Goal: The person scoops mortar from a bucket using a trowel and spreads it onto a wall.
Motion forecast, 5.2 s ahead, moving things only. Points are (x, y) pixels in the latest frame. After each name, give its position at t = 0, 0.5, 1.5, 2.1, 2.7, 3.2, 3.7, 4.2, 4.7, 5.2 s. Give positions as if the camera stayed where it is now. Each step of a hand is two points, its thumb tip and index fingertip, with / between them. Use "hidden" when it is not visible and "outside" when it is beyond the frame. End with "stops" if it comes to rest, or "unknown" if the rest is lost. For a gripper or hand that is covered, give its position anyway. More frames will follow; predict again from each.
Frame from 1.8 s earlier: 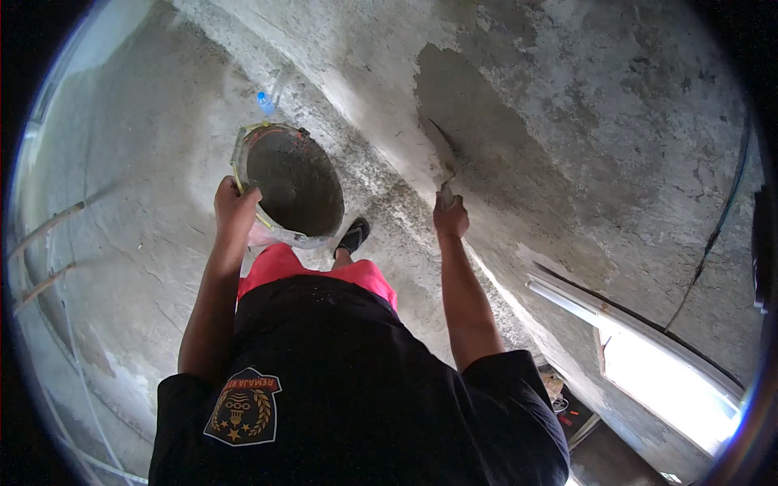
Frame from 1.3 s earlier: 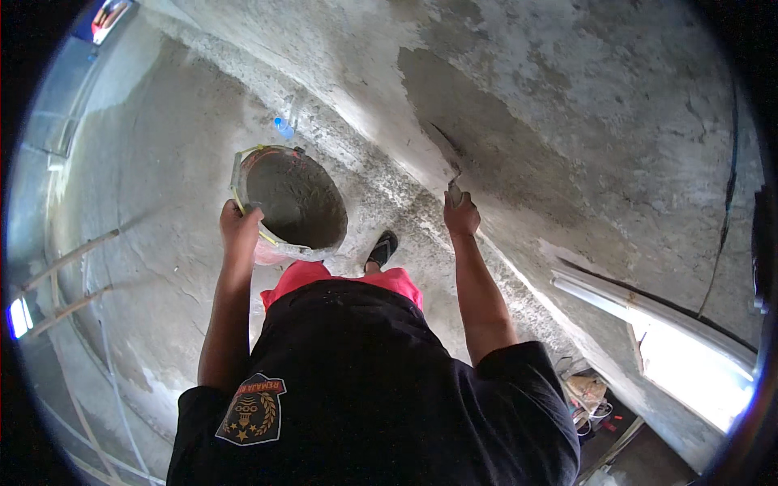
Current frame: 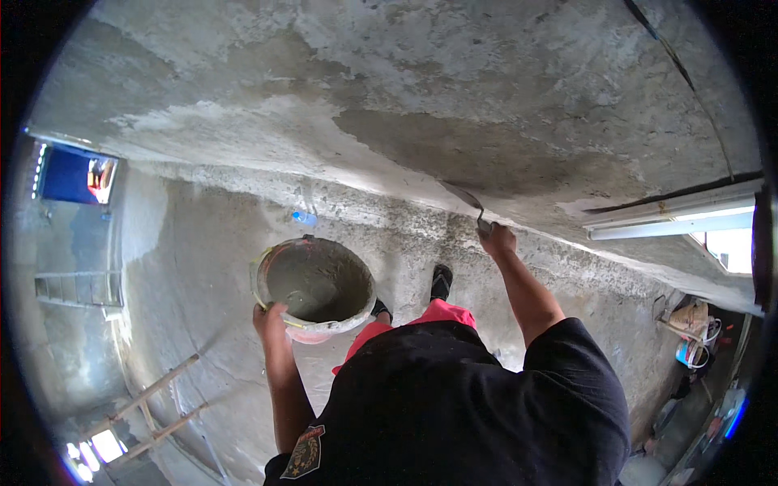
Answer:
plastic mortar bucket: (314, 287) (326, 284) (324, 281) (304, 271) (307, 279) (316, 272) (327, 265) (344, 245) (359, 219) (353, 225)
pointed metal trowel: (470, 203) (465, 199) (397, 259) (348, 294) (347, 275) (371, 270) (390, 261) (420, 255) (441, 216) (457, 183)
left hand: (282, 307)/(274, 296) (288, 301)/(281, 287) (295, 278)/(292, 270) (277, 275)/(273, 266) (281, 280)/(277, 269) (288, 273)/(286, 262) (302, 267)/(298, 259) (322, 252)/(317, 242) (345, 228)/(341, 226) (347, 228)/(343, 228)
right hand: (477, 230)/(491, 223) (470, 224)/(484, 226) (422, 296)/(441, 289) (375, 302)/(388, 296) (387, 284)/(390, 270) (412, 291)/(418, 270) (428, 291)/(438, 272) (452, 277)/(462, 262) (468, 243)/(477, 230) (469, 216)/(484, 207)

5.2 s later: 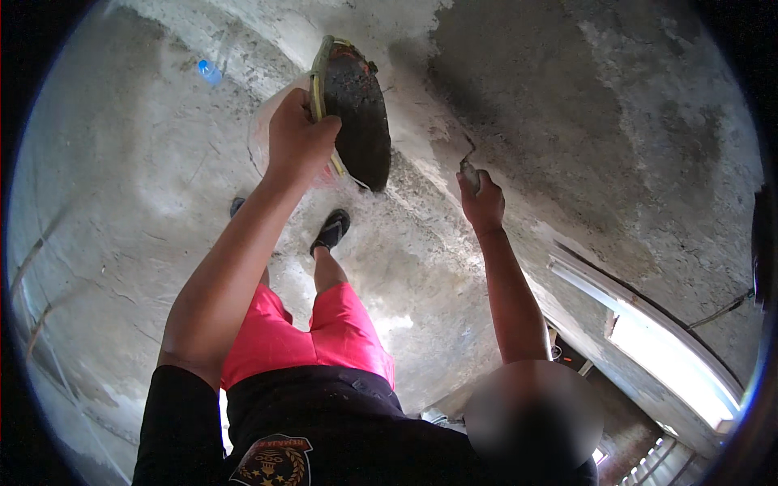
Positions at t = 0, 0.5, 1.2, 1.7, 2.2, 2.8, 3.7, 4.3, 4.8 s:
plastic mortar bucket: (340, 119) (304, 154) (270, 185) (272, 193) (277, 194) (268, 197) (277, 202) stops
pointed metal trowel: (463, 137) (464, 140) (453, 132) (473, 136) (479, 142) (479, 161) (479, 120) (434, 127) (473, 132)
left hand: (330, 120)/(320, 116) (279, 168)/(271, 160) (246, 208)/(240, 196) (249, 218)/(243, 204) (254, 219)/(248, 208) (247, 222)/(241, 210) (253, 228)/(248, 217) stops
right hand: (458, 180)/(473, 178) (458, 185)/(463, 196) (448, 183)/(456, 189) (457, 184)/(463, 192) (462, 191)/(468, 199) (453, 206)/(455, 212) (457, 175)/(464, 182) (433, 175)/(442, 185) (453, 182)/(453, 192)

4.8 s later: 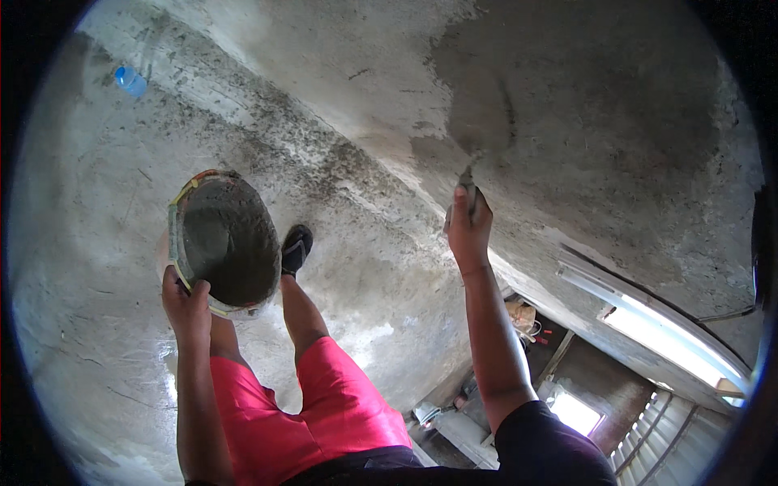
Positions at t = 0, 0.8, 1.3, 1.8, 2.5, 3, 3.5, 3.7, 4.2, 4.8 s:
plastic mortar bucket: (224, 242) (231, 237) (231, 239) (231, 237) (234, 235) (229, 236) (219, 238) (223, 234) (218, 225) (237, 227)
pointed metal trowel: (478, 126) (450, 145) (450, 145) (489, 126) (441, 95) (449, 119) (445, 73) (380, 104) (375, 145) (363, 160)
left hand: (201, 283)/(192, 269) (206, 276)/(198, 263) (206, 277)/(197, 264) (205, 277)/(197, 263) (208, 273)/(201, 259) (205, 272)/(196, 259) (191, 274)/(182, 254) (191, 272)/(183, 251) (188, 264)/(179, 245) (210, 259)/(201, 243)
right hand: (457, 193)/(453, 203) (446, 210)/(444, 222) (446, 211)/(444, 224) (467, 196)/(463, 204) (426, 155)/(437, 158) (435, 181)/(444, 184) (398, 117)/(394, 120) (348, 156)/(347, 159) (352, 194)/(350, 200) (351, 218)/(347, 226)

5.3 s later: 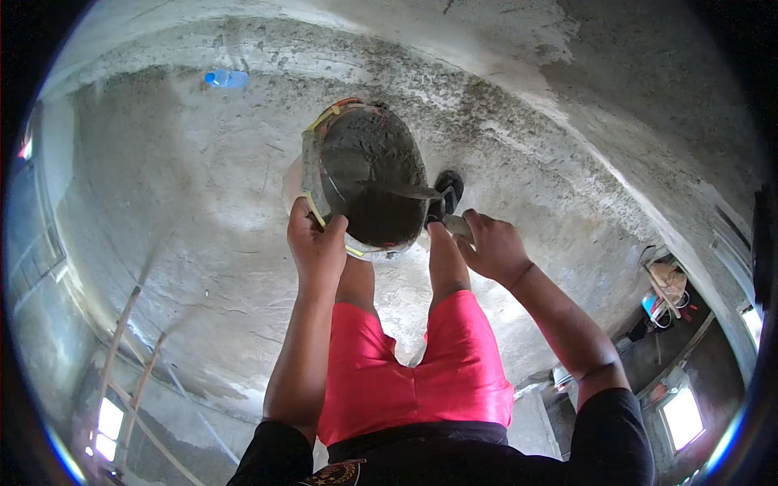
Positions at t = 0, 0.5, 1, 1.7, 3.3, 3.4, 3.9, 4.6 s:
plastic mortar bucket: (362, 179) (383, 193) (387, 190) (385, 173) (389, 159) (391, 161) (396, 166) (385, 172)
pointed metal trowel: (411, 193) (413, 188) (411, 166) (456, 157) (588, 57) (586, 46) (583, 61) (585, 50)
left hand: (338, 216)/(329, 209) (358, 224)/(352, 212) (366, 224)/(360, 212) (357, 197)/(350, 186) (355, 188)/(348, 179) (358, 189)/(352, 179) (361, 194)/(354, 187) (353, 200)/(347, 191)
right hand: (461, 239)/(466, 218) (463, 222)/(465, 208) (470, 198)/(472, 178) (500, 201)/(513, 184) (591, 142)/(590, 144) (595, 128)/(596, 132) (600, 137)/(603, 148) (602, 135)/(608, 138)

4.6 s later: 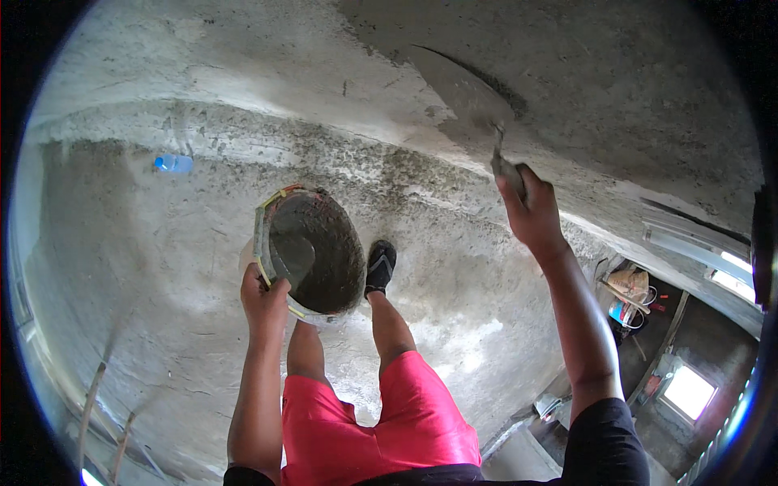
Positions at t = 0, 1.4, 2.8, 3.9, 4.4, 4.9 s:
plastic mortar bucket: (309, 253) (326, 253) (320, 243) (328, 244) stops
pointed metal trowel: (474, 102) (348, 263) (438, 146) (461, 137) (449, 138) (462, 139)
left hand: (283, 280)/(277, 273) (303, 276)/(297, 269) (292, 269)/(284, 257) (302, 270)/(295, 259) stops
right hand: (500, 178)/(510, 179) (394, 285)/(392, 267) (464, 209)/(480, 194) (489, 204)/(500, 197) (475, 205)/(488, 196) (483, 205)/(493, 196)

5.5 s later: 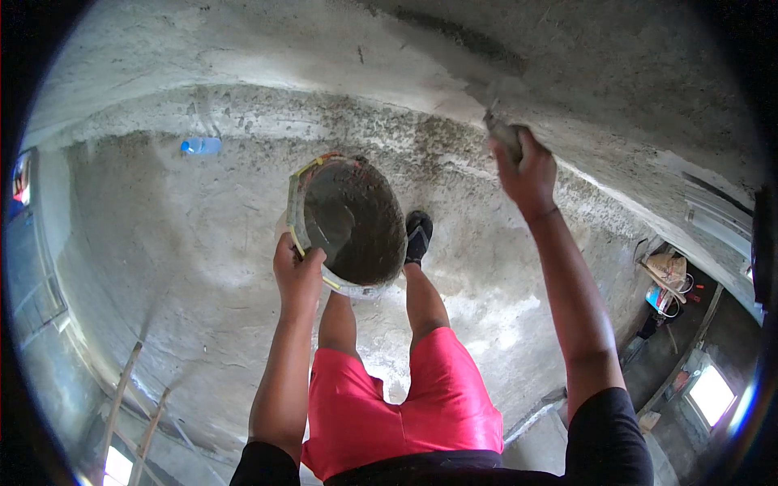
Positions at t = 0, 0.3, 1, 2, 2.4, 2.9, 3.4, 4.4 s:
plastic mortar bucket: (346, 225) (341, 226) (351, 232) (366, 199) (363, 201) (362, 214) (355, 210) (361, 216)
pointed metal trowel: (462, 63) (484, 132) (374, 242) (440, 188) (470, 105) (477, 70) (489, 93) (474, 76)
left hand: (319, 252)/(311, 237) (315, 250)/(308, 243) (329, 253)/(322, 244) (337, 227)/(330, 219) (339, 228)/(331, 221) (336, 240)/(331, 231) (330, 238)/(324, 228) (337, 244)/(329, 227)
right hand: (495, 141)/(510, 133) (503, 200)/(514, 195) (412, 255)/(411, 246) (485, 226)/(495, 211) (505, 169)/(520, 150) (511, 149)/(520, 137) (517, 173)/(522, 160) (503, 157)/(510, 150)

